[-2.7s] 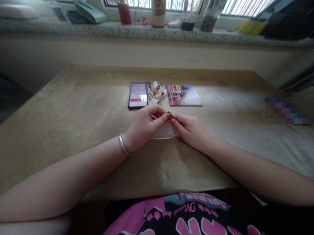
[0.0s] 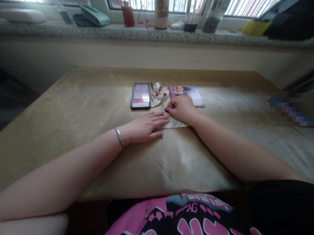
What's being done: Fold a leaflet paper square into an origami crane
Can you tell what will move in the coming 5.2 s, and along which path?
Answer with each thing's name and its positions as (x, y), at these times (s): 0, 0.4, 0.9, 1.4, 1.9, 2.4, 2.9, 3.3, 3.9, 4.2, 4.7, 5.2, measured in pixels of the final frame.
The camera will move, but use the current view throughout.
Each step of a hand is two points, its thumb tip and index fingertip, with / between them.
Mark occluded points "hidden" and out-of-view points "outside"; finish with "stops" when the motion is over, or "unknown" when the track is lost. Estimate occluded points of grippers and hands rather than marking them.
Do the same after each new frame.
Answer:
printed leaflet paper square: (169, 121) (171, 122) (169, 121) (170, 121) (171, 118) (174, 119) (176, 117) (184, 120) (164, 116) (167, 117) (172, 119) (170, 118)
right hand: (168, 108)/(168, 110) (169, 108)/(169, 111) (168, 108)/(169, 110) (168, 108)/(169, 110) (168, 107)/(168, 109) (169, 107)/(169, 110) (170, 107)/(169, 110) (169, 108)/(169, 109) (169, 108)/(168, 109) (169, 108)/(169, 109) (171, 106)/(170, 106) (177, 128)/(171, 129)

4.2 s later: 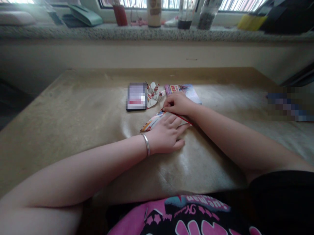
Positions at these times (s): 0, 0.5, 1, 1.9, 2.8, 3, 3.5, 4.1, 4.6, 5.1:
left hand: (185, 141)/(188, 125) (162, 147)/(166, 127) (160, 139)/(166, 128) (150, 133)/(157, 131) (134, 129)/(143, 134) (135, 129)/(142, 135) (133, 129)/(137, 134) (151, 126)/(151, 116) (153, 126)/(154, 107) (156, 125)/(163, 122)
right hand: (164, 108)/(165, 109) (166, 107)/(166, 106) (173, 129)/(167, 130) (183, 128)/(173, 130) (197, 124)/(189, 130) (199, 123)/(191, 129) (203, 122)/(196, 129) (183, 121)/(176, 113) (184, 117)/(175, 108) (182, 122)/(178, 125)

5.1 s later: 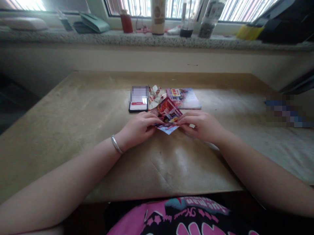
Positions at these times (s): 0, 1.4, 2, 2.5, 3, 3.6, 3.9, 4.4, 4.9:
printed leaflet paper square: (168, 117) (169, 125) (170, 126) (170, 125) (168, 122) (164, 118) stops
left hand: (157, 127)/(164, 125) (156, 131)/(153, 127) (158, 130)/(160, 126) (161, 140)/(165, 130) (162, 148)/(167, 133) (164, 139)/(162, 135) (160, 131)/(160, 132) (158, 127)/(154, 130) (156, 123)/(153, 125)
right hand: (182, 125)/(178, 127) (188, 128)/(186, 129) (189, 129)/(185, 128) (187, 131)/(180, 129) (183, 131)/(182, 132) (178, 133)/(176, 134) (180, 131)/(178, 134) (179, 130)/(175, 128) (177, 130)/(171, 128)

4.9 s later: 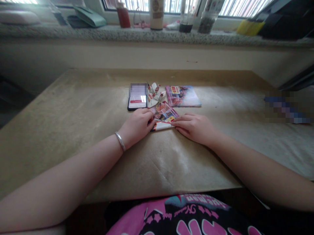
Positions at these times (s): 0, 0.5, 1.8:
left hand: (156, 121)/(153, 123) (155, 119)/(152, 122) (158, 129)/(158, 127)

